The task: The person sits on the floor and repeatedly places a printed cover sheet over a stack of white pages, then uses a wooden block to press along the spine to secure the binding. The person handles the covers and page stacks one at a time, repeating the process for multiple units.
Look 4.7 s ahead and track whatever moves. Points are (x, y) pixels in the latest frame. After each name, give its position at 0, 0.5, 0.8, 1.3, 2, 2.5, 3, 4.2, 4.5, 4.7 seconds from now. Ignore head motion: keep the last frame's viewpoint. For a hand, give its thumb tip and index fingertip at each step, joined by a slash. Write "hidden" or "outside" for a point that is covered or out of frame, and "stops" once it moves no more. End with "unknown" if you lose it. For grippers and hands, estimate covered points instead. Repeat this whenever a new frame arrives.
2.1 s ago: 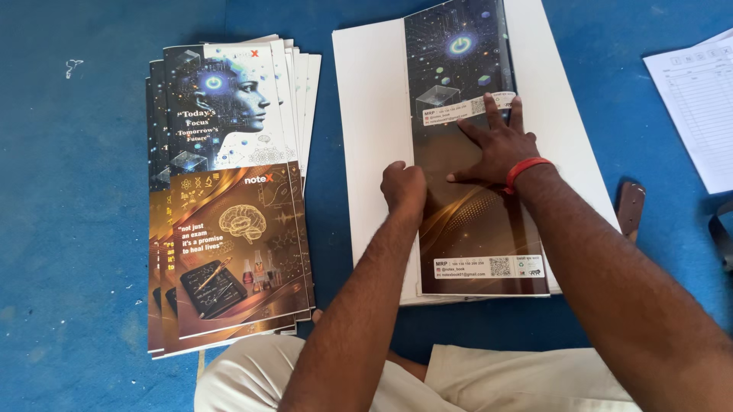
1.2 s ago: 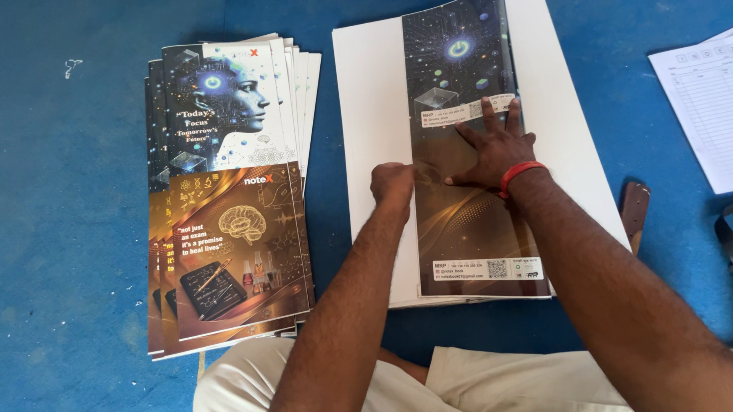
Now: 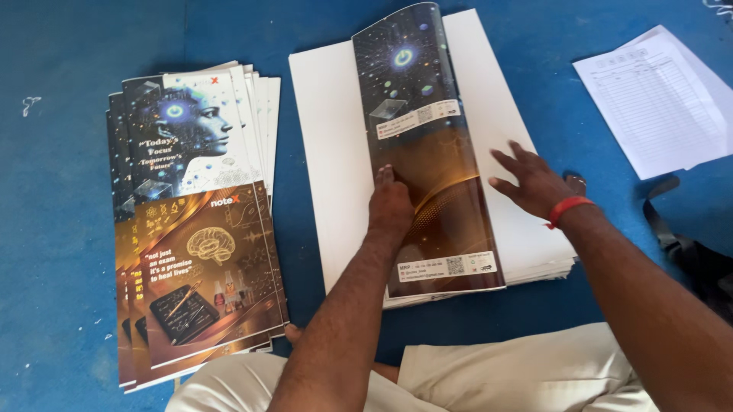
brown wooden block: (576, 190) (571, 202) (573, 201) (579, 178) (463, 130) (462, 138) (464, 143) (488, 190) (492, 206) (495, 215)
left hand: (401, 197)/(401, 192) (407, 199)/(397, 167) (404, 197)/(397, 168) (407, 195)/(398, 168) (408, 199)/(405, 166) stops
right hand: (491, 183)/(492, 151) (565, 205)/(594, 178) (560, 206)/(594, 188) (573, 187)/(591, 167) (448, 152)/(440, 135) (444, 159)/(439, 143) (452, 159)/(442, 146) (468, 202)/(460, 185) (469, 219)/(462, 200) (474, 228)/(464, 208)

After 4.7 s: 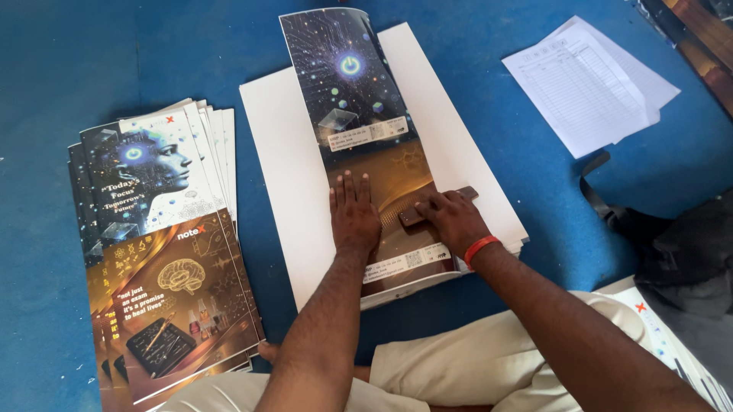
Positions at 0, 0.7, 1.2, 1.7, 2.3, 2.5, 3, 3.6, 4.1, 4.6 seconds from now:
printed notebook cover sheet: (373, 158) (374, 156) (376, 161) (370, 163) (347, 189) (348, 193) (347, 187) stops
brown wooden block: (439, 206) (449, 230) (457, 248) (466, 282) (439, 255) (442, 256) (404, 203) (395, 176) (390, 165) (387, 153)
left hand: (369, 205)/(362, 174) (380, 196)/(364, 171) (399, 227)/(365, 174) (391, 231)/(358, 176) (355, 236)/(337, 209) stops
right hand: (430, 223)/(418, 206) (444, 253)/(428, 228) (452, 260)/(437, 248) (473, 291)/(448, 279) (442, 276)/(427, 249) (425, 287)/(433, 251) (397, 237)/(396, 201) (390, 213)/(391, 177) (388, 205)/(387, 165) (385, 192)/(383, 153)

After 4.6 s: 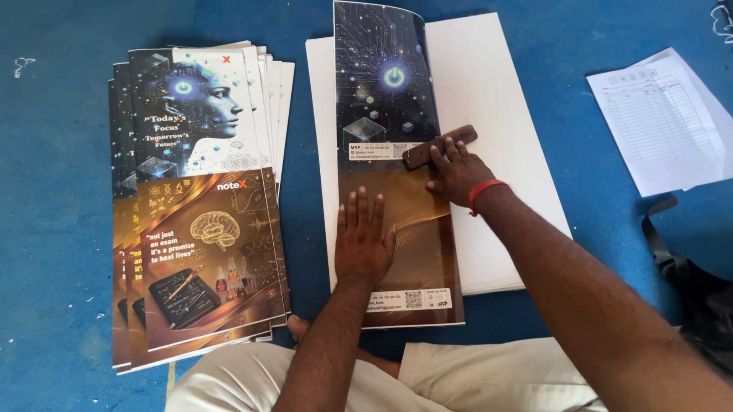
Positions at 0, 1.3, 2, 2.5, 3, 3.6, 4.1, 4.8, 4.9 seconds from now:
brown wooden block: (440, 147) (435, 122) (431, 106) (428, 93) (425, 81) (422, 65) (423, 52) (485, 109) (489, 132)
right hand: (429, 186)/(435, 146) (455, 146)/(429, 121) (446, 128)/(425, 105) (426, 119)/(421, 91) (426, 109)/(418, 78) (427, 94)/(415, 62) (426, 79)/(417, 47) (488, 125)/(485, 111) (491, 148)/(482, 130)

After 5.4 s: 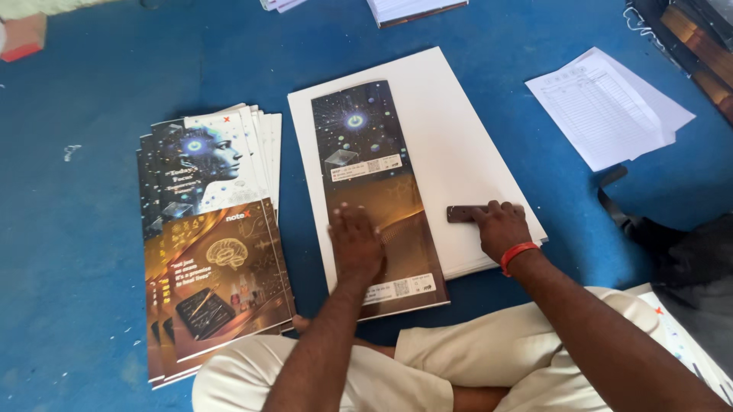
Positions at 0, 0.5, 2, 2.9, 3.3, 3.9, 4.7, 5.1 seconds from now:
printed notebook cover sheet: (373, 189) (377, 188) (406, 177) (408, 177) (415, 171) (408, 163) (402, 156) (380, 166)
brown wooden block: (483, 214) (517, 201) (548, 189) stops
left hand: (377, 232)/(359, 209) (445, 256)/(416, 226) (386, 250)/(360, 222) (389, 248)/(385, 242) (391, 255)/(391, 262) (388, 255)/(392, 264) (379, 254)/(375, 258) (361, 219)/(352, 223)
right hand: (489, 227)/(476, 215) (519, 219)/(533, 210) (468, 235)/(473, 209) (470, 222)/(473, 231) (468, 216)/(469, 230) (462, 225)/(464, 238) (465, 245)/(464, 236) (459, 255)/(454, 244)

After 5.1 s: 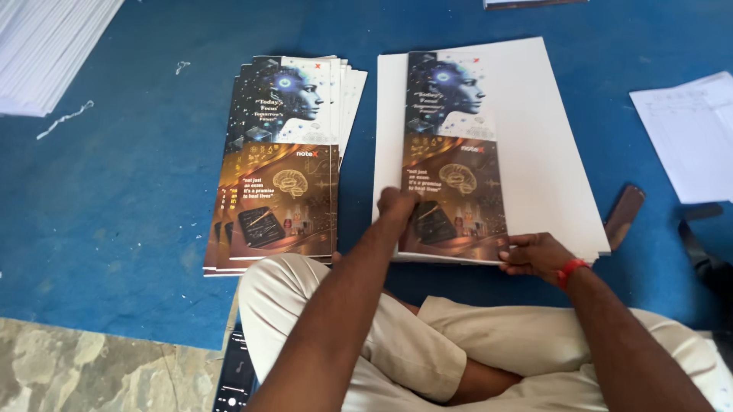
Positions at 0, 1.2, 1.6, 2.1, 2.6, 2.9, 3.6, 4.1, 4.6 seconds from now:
printed notebook cover sheet: (451, 147) (275, 156) stops
printed notebook cover sheet: hidden (468, 146) (468, 146) (468, 146) (468, 146) (472, 144) (473, 146) (480, 130) (458, 130)
left hand: (418, 197)/(408, 199) (242, 204)/(228, 187) (268, 185)/(256, 149) (397, 193)/(383, 158) (428, 251)/(418, 201) (428, 252)/(418, 201) (429, 227)/(427, 193) (440, 151)/(429, 132) (465, 148)/(455, 116)
right hand: (506, 254)/(502, 244) (519, 230)/(516, 233) (520, 231)/(517, 233) (518, 230)/(517, 233) (560, 216)/(584, 204) (576, 202)/(597, 198) (533, 187)/(532, 138) (466, 202)/(460, 163) (426, 207)/(428, 174)

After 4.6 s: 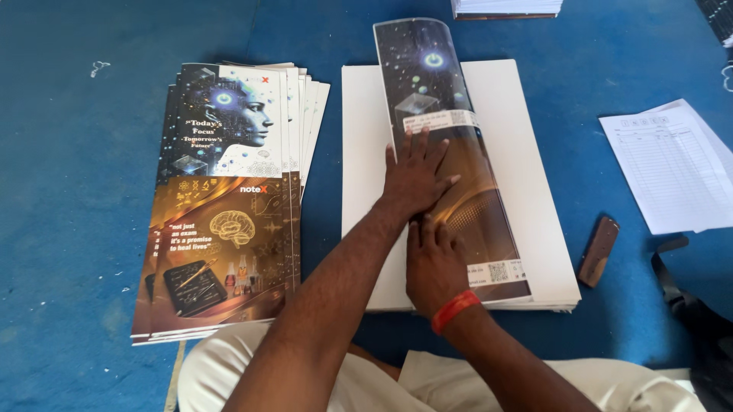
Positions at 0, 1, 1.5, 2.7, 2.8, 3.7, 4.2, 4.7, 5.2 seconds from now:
printed notebook cover sheet: (451, 164) (446, 169) (448, 169) (448, 173) (447, 173) (446, 174) (426, 172) stops
left hand: (456, 179)/(444, 140) (389, 165)/(380, 161) (406, 166)/(407, 176) (397, 168)/(391, 172) (397, 169)/(391, 173) (399, 171)/(381, 174) (379, 165)/(363, 161) (379, 167)/(365, 157) (419, 200)/(407, 176)
right hand: (416, 257)/(419, 218) (445, 167)/(452, 123) (434, 182)/(444, 125) (429, 184)/(443, 131) (429, 184)/(443, 132) (428, 185)/(442, 133) (420, 188)/(430, 128) (430, 209)/(423, 147) (427, 208)/(423, 148)

